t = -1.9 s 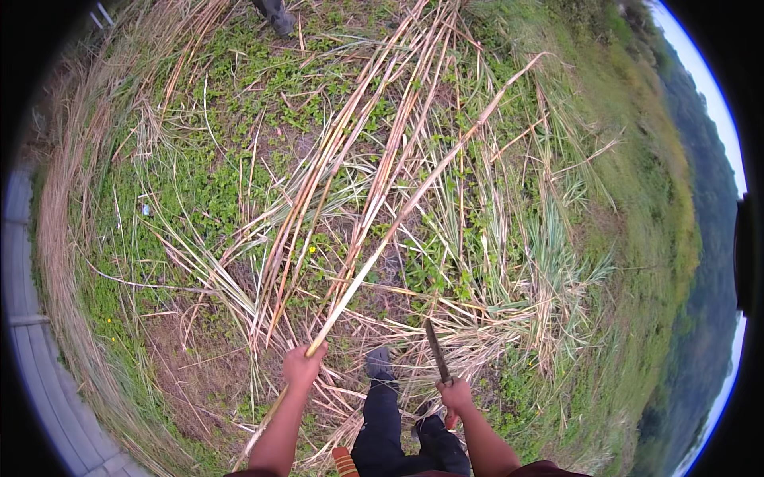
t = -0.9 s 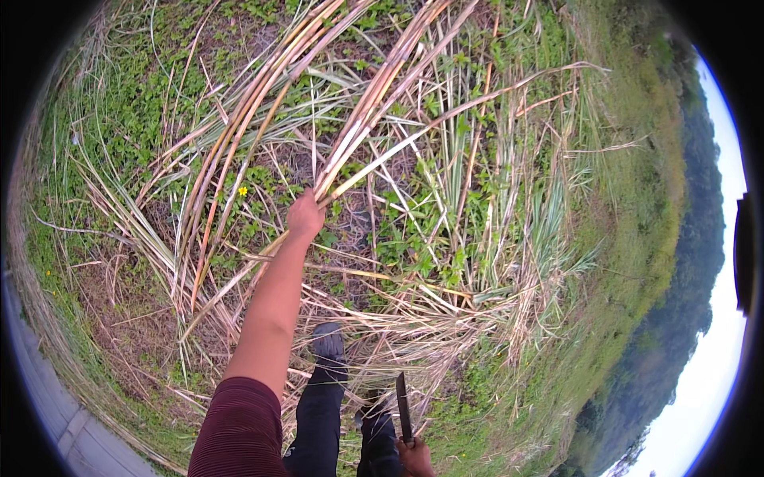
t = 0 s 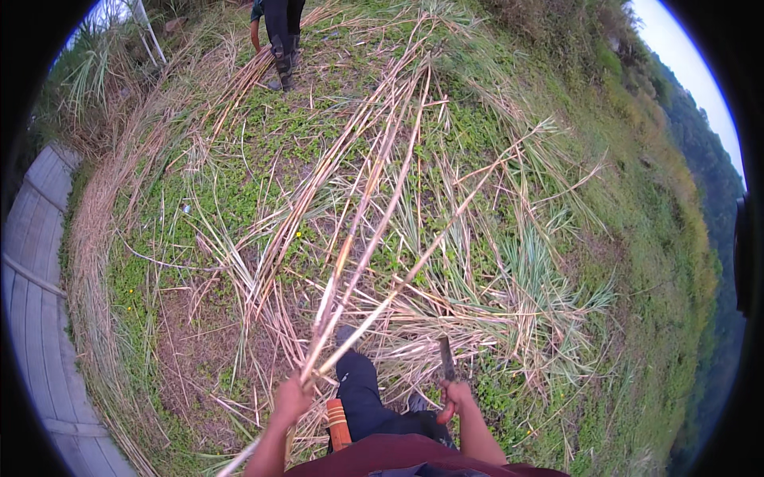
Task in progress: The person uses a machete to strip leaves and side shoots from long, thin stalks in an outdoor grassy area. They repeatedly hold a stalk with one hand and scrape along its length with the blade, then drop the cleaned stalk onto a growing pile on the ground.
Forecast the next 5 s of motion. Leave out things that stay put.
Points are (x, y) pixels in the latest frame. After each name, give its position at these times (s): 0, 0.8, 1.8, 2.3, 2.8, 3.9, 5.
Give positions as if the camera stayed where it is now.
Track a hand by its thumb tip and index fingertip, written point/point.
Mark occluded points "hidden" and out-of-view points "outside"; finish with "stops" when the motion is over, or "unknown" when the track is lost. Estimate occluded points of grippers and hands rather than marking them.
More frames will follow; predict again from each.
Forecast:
machete with orange handle: (448, 370) (449, 411) outside outside outside outside outside
bunch of long thin stalks: (370, 250) (417, 445) outside outside outside outside outside
left hand: (311, 387)/(302, 377) outside outside outside outside outside outside
right hand: (441, 378)/(442, 388) (446, 417)/(445, 420) outside outside outside outside outside

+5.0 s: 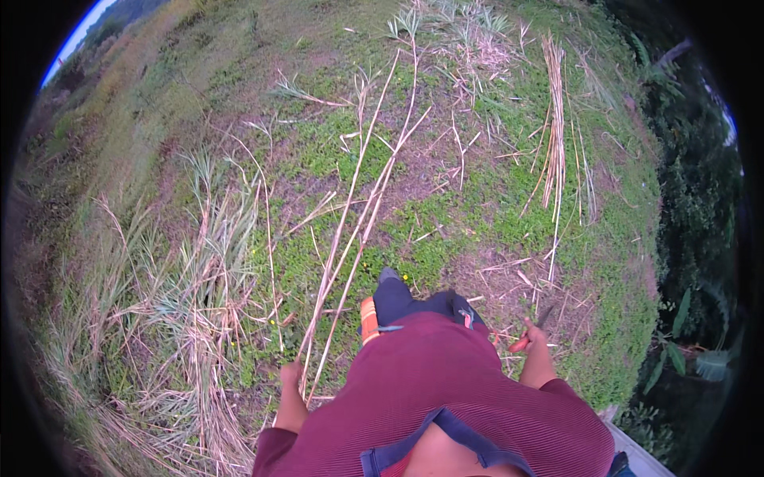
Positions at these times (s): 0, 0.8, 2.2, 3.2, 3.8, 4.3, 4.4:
machete with orange handle: (536, 326) (469, 176) (511, 36) (468, 47) (466, 33) stops
bunch of long thin stalks: (352, 233) (392, 125) (398, 48) stops
long thin cane stalk: hidden hidden (418, 57) (418, 57) (425, 40) (432, 20) (435, 26)
left hand: (298, 366)/(291, 369) (380, 167)/(377, 173) (435, 61)/(429, 62) (401, 64)/(395, 65) (428, 38)/(427, 41) (434, 22)/(432, 25) (437, 28)/(430, 30)
right hand: (518, 321)/(518, 332) (510, 227)/(509, 236) (510, 43)/(514, 46) (475, 51)/(478, 51) (468, 41)/(469, 41) stops

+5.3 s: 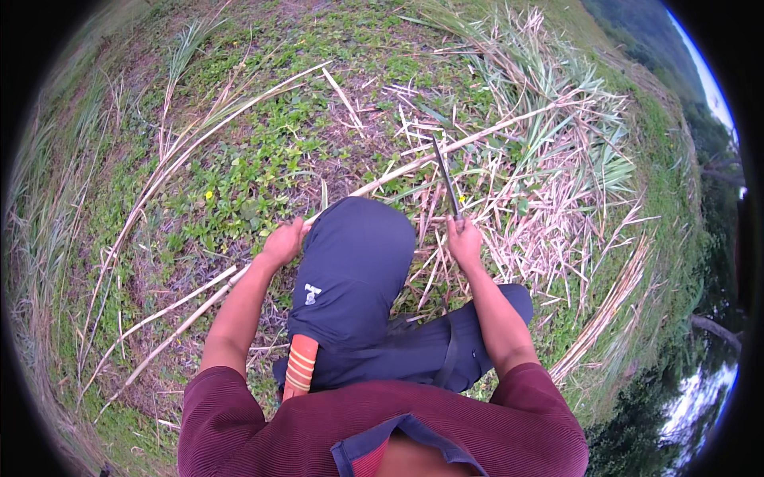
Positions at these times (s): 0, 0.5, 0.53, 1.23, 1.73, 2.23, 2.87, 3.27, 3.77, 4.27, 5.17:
machete with orange handle: (448, 188) (627, 155) (645, 154) (550, 74) (449, 218) (459, 198) (575, 254) hidden hidden hidden hidden
long thin cane stalk: (340, 203) (336, 199) (330, 201) (354, 204) (369, 201) (209, 282) hidden hidden hidden hidden hidden
left hand: (304, 230)/(294, 230) (305, 233)/(304, 216) (306, 232)/(304, 216) (311, 240)/(309, 231) (308, 233)/(305, 229) (312, 209)/(299, 213) unknown

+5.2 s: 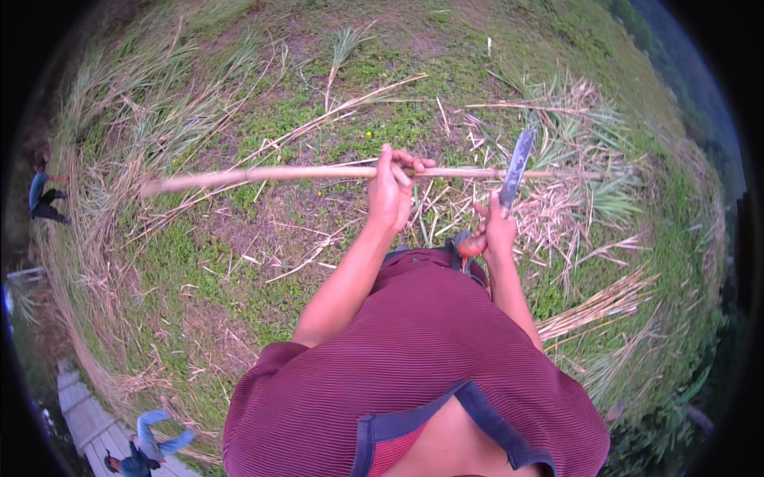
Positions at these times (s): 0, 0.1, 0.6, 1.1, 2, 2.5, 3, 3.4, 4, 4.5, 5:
machete with orange handle: (511, 185) (522, 178) (402, 173) (428, 185) (481, 179) (504, 162) (510, 137) (466, 177) (531, 163) (531, 160) (551, 166)
long thin cane stalk: (382, 173) (375, 174) (386, 164) (393, 162) (432, 170) (453, 151) (461, 136) (476, 137) (482, 148) (433, 158) (424, 142)
left hand: (381, 154)/(401, 163) (371, 152)/(398, 155) (291, 141)/(312, 164) (258, 144)/(285, 162) (169, 177)/(197, 184) (167, 197)/(208, 206) (169, 151)/(211, 177) (159, 185)/(203, 190) (136, 212)/(178, 216) (82, 188)/(108, 190) (106, 158)/(122, 141)
right hand: (493, 196)/(487, 208) (500, 178)/(492, 188) (427, 224)/(440, 223) (456, 230)/(469, 229) (503, 215)/(510, 217) (523, 213)/(530, 215) (522, 189)/(530, 190) (513, 220)/(528, 211) (551, 199)/(557, 203) (539, 198)/(546, 201) (549, 199)/(551, 204)

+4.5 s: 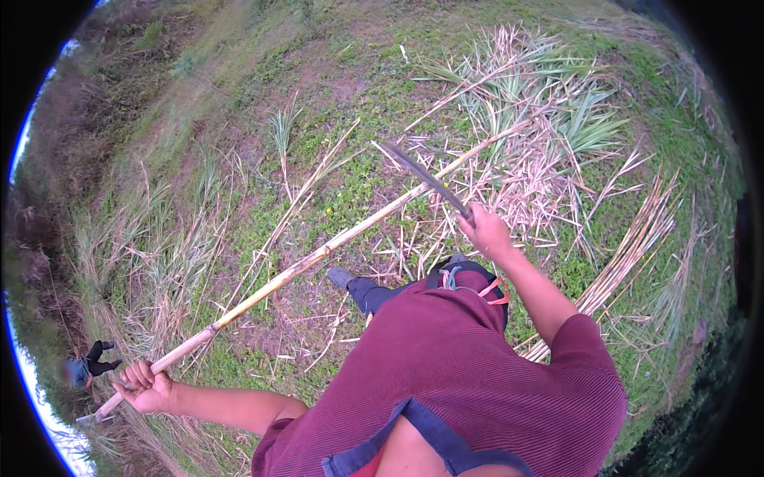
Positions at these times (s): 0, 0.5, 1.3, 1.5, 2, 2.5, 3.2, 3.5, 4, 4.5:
machete with orange handle: (432, 181) (460, 171) (521, 173) (509, 193) (445, 177) (425, 168) (405, 222) (432, 203) (452, 174) (437, 197)
long thin cane stalk: (328, 247) (322, 232) (372, 180) (344, 196) (360, 244) (350, 253) (399, 207) (394, 208) (387, 223) (389, 235)
left hand: (113, 383)/(125, 381) (118, 362)/(120, 351) (126, 324)/(131, 331) (145, 316)/(150, 326) (228, 332)/(233, 332) (209, 362)/(192, 368) (384, 241)/(369, 244) (362, 259)/(348, 260) (345, 275)/(332, 272) (347, 283)/(334, 281)
right hand: (461, 216)/(474, 213) (474, 209)/(483, 210) (512, 197)/(516, 204) (496, 204)/(499, 212) (422, 190)/(428, 192) (393, 201)/(408, 197) (442, 254)/(453, 247) (471, 222)/(479, 217) (481, 202)/(488, 199) (464, 228)/(473, 225)

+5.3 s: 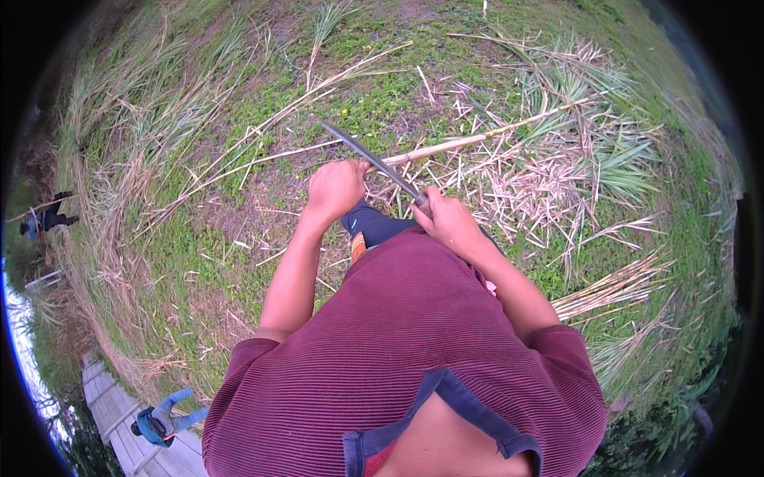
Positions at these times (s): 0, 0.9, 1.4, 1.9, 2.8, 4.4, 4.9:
machete with orange handle: (382, 166) (410, 177) (500, 147) (478, 152) (416, 175) (468, 172) (482, 173)
long thin cane stalk: (442, 147) (463, 155) (468, 155) (465, 155) (456, 145) (525, 148) (532, 149)
left hand: (364, 166)/(353, 179) (393, 179)/(398, 197) (407, 196)/(407, 204) (395, 195)/(393, 200) (381, 187)/(390, 195) (449, 129)/(444, 139) (471, 142)/(463, 150)
right hand: (414, 207)/(429, 200) (454, 216)/(461, 210) (504, 192)/(514, 192) (497, 200)/(506, 198) (451, 219)/(457, 214) (463, 209)/(474, 209) (466, 204)/(476, 207)

